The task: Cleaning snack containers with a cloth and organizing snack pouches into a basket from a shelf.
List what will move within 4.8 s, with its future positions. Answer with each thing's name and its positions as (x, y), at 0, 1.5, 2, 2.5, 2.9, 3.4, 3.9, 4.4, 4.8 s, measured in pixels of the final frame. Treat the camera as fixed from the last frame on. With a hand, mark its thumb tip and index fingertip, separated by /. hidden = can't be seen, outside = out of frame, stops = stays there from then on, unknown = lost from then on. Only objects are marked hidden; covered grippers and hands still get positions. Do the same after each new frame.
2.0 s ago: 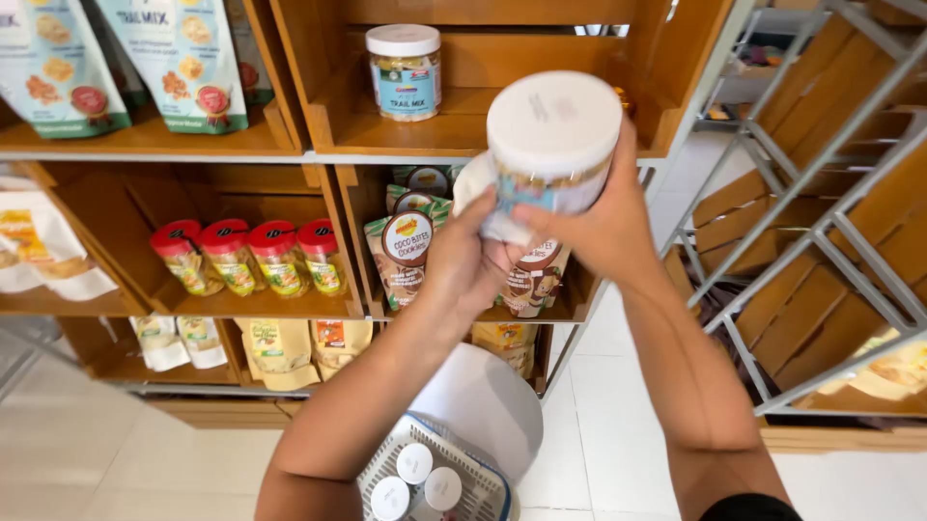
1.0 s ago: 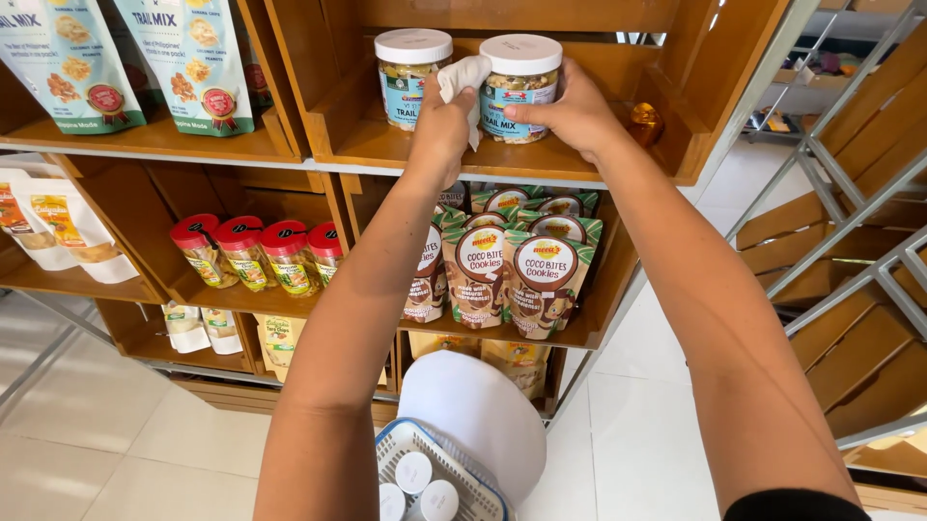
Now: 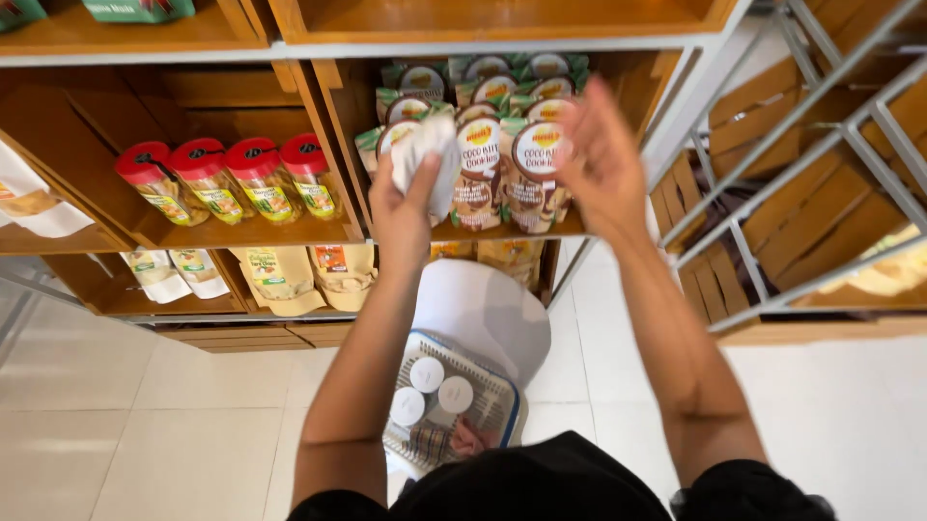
white cleaning cloth: (429, 159) (454, 475) (434, 438) (420, 424) (417, 432) (476, 475) outside (460, 430) (457, 308)
white-lidded trail mix jar: (455, 397) (455, 397) (455, 397) (461, 413) (464, 423) (485, 475) outside (508, 441) (493, 325)
left hand: (430, 164)/(423, 145) (450, 481)/(439, 437) (436, 451)/(431, 433) (423, 426)/(419, 410) (416, 426)/(419, 419) (467, 483)/(490, 470) outside (464, 445)/(461, 416) (452, 304)/(460, 288)
right hand: (558, 161)/(598, 86) (461, 472)/(469, 465) (465, 439)/(473, 437) (448, 426)/(480, 401) (445, 431)/(487, 412) (456, 483)/(508, 445) outside/(551, 479) (463, 482)/(553, 414) (455, 367)/(551, 297)

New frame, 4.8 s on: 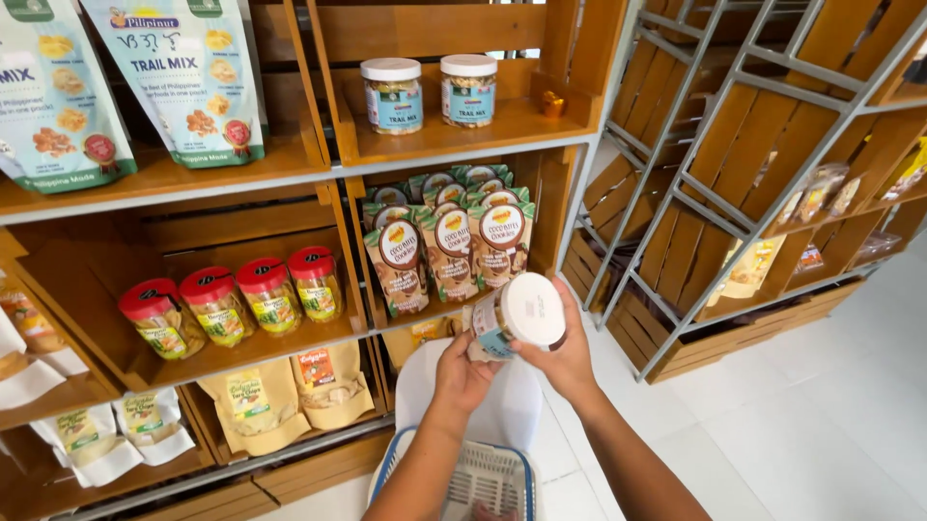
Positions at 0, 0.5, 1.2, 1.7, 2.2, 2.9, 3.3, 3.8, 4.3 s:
white cleaning cloth: (477, 336) (443, 298) (557, 203) (518, 222) (506, 191) (486, 113) (472, 95) (479, 107) (455, 221)
white-lidded trail mix jar: (520, 317) (495, 279) (580, 195) (570, 203) (572, 164) (528, 88) (513, 77) (501, 88) (507, 111)
left hand: (472, 332)/(474, 320) (450, 294)/(447, 286) (559, 211)/(558, 189) (519, 220)/(517, 216) (514, 191)/(499, 182) (490, 107)/(480, 95) (479, 94)/(467, 84) (481, 109)/(467, 90) (443, 222)/(439, 203)
right hand: (507, 347)/(555, 280) (479, 314)/(534, 241) (553, 230)/(579, 184) (573, 229)/(566, 188) (555, 193)/(593, 140) (510, 116)/(557, 67) (498, 107)/(535, 55) (490, 111)/(514, 72) (504, 157)/(539, 113)

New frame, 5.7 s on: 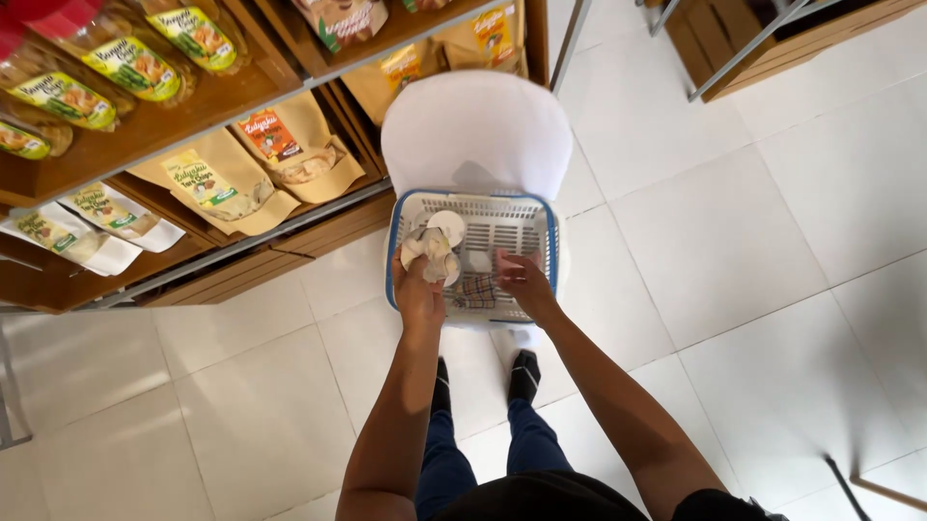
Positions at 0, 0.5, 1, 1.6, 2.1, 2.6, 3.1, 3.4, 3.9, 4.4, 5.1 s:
white cleaning cloth: (430, 253) (416, 262) (401, 270) (437, 243) (515, 224) (743, 267) (807, 259) (700, 216) (581, 55) (533, 39) outside
white-lidded trail mix jar: (445, 271) (441, 257) (443, 252) (470, 261) (588, 258) (735, 287) (737, 255) (710, 208) (665, 73) outside outside
left hand: (420, 254)/(405, 241) (408, 261)/(397, 251) (398, 269)/(390, 258) (433, 233)/(431, 223) (512, 223)/(513, 211) (727, 275)/(793, 248) (779, 267)/(851, 243) (667, 224)/(741, 205) (566, 86)/(594, 41) (522, 14)/outside outside
right hand: (496, 281)/(506, 256) (440, 278)/(451, 241) (431, 270)/(451, 234) (443, 293)/(516, 223) (535, 312)/(619, 215) (650, 333)/(780, 226) (656, 305)/(757, 192) (641, 257)/(723, 154) (644, 89)/(664, 47) (591, 79)/outside (652, 25)/outside

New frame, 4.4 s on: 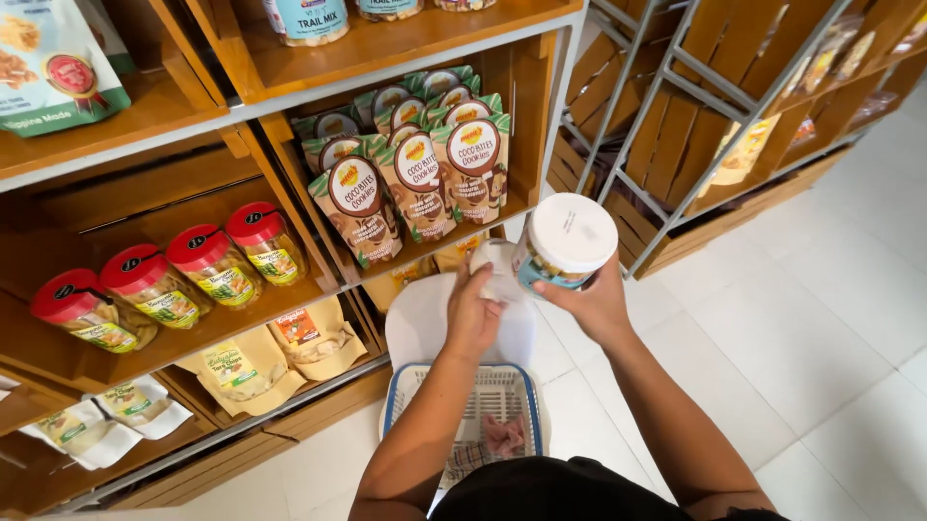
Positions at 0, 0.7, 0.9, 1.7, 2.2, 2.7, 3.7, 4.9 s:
white cleaning cloth: (497, 272) (541, 247) (566, 211) (529, 201) (502, 267) (530, 235) (579, 246) (501, 257)
white-lidded trail mix jar: (562, 246) (582, 230) (580, 239) (548, 244) (533, 232) (575, 220) (570, 242) (535, 234)
left hand: (489, 261)/(478, 246) (552, 254)/(533, 233) (574, 230)/(571, 198) (526, 221)/(541, 189) (488, 227)/(499, 219) (550, 242)/(525, 220) (584, 256)/(588, 233) (517, 272)/(510, 244)
right hand: (530, 295)/(583, 225) (558, 267)/(590, 212) (555, 285)/(571, 223) (551, 272)/(548, 220) (530, 286)/(544, 203) (543, 255)/(584, 208) (583, 239)/(573, 220) (513, 258)/(550, 202)

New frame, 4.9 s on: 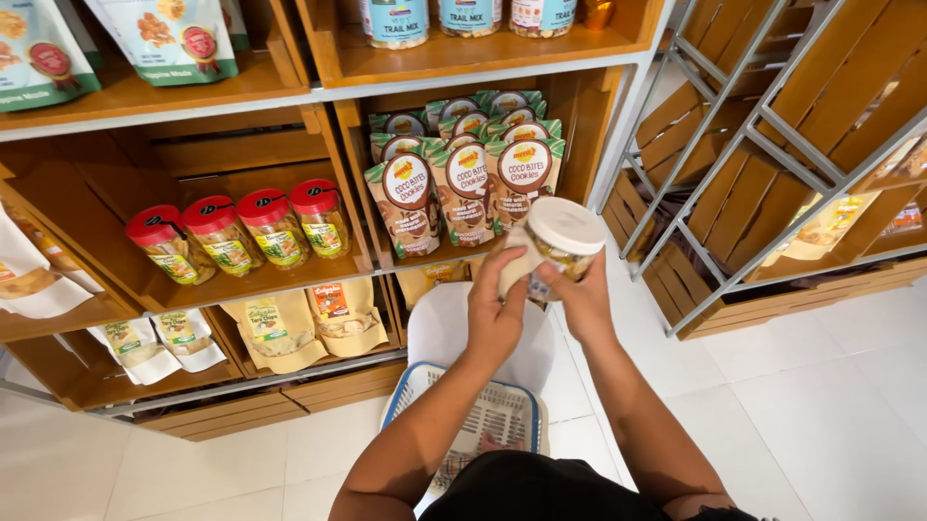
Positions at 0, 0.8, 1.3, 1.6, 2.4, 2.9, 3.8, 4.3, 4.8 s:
white cleaning cloth: (517, 260) (444, 203) (381, 2) outside outside outside outside outside outside
white-lidded trail mix jar: (558, 249) (499, 178) outside outside outside outside outside outside outside
left hand: (529, 278)/(527, 249) (454, 202)/(439, 181) (384, 6)/outside outside (389, 3)/outside (382, 2)/outside outside outside outside
right hand: (530, 266)/(581, 223) (461, 222)/(529, 149) outside outside outside outside outside (450, 0)/outside outside

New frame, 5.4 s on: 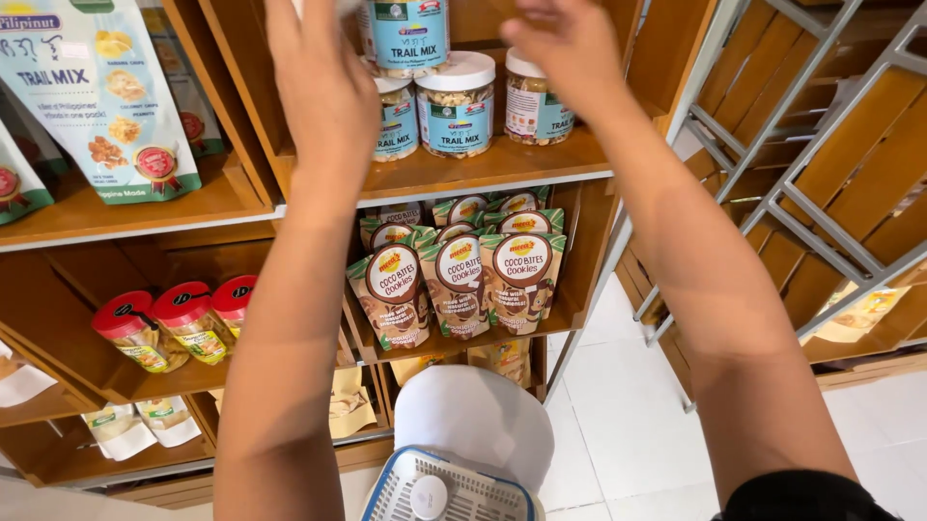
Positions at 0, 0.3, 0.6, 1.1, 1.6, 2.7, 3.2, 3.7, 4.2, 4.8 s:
white cleaning cloth: (333, 7) (494, 79) (511, 107) (487, 227) (443, 403) outside outside (412, 496) (429, 510) outside
white-lidded trail mix jar: (539, 100) (541, 90) (540, 88) (532, 132) hidden hidden hidden hidden hidden hidden
white-lidded trail mix jar: (429, 498) (429, 498) (429, 498) (429, 498) (429, 498) (429, 498) (429, 498) (430, 511) outside outside
left hand: (335, 44)/outside (484, 103)/(513, 57) (501, 122)/(518, 88) (483, 227)/(490, 195) (440, 395)/(431, 366) outside outside/(415, 507) (409, 484)/(404, 483) (421, 496)/(424, 491) outside
right hand: (510, 33)/(519, 2) (541, 89)/(593, 19) (523, 110)/(584, 32) (526, 178)/(552, 125) (523, 414)/(563, 378) outside outside outside/(440, 496) outside/(467, 515) outside

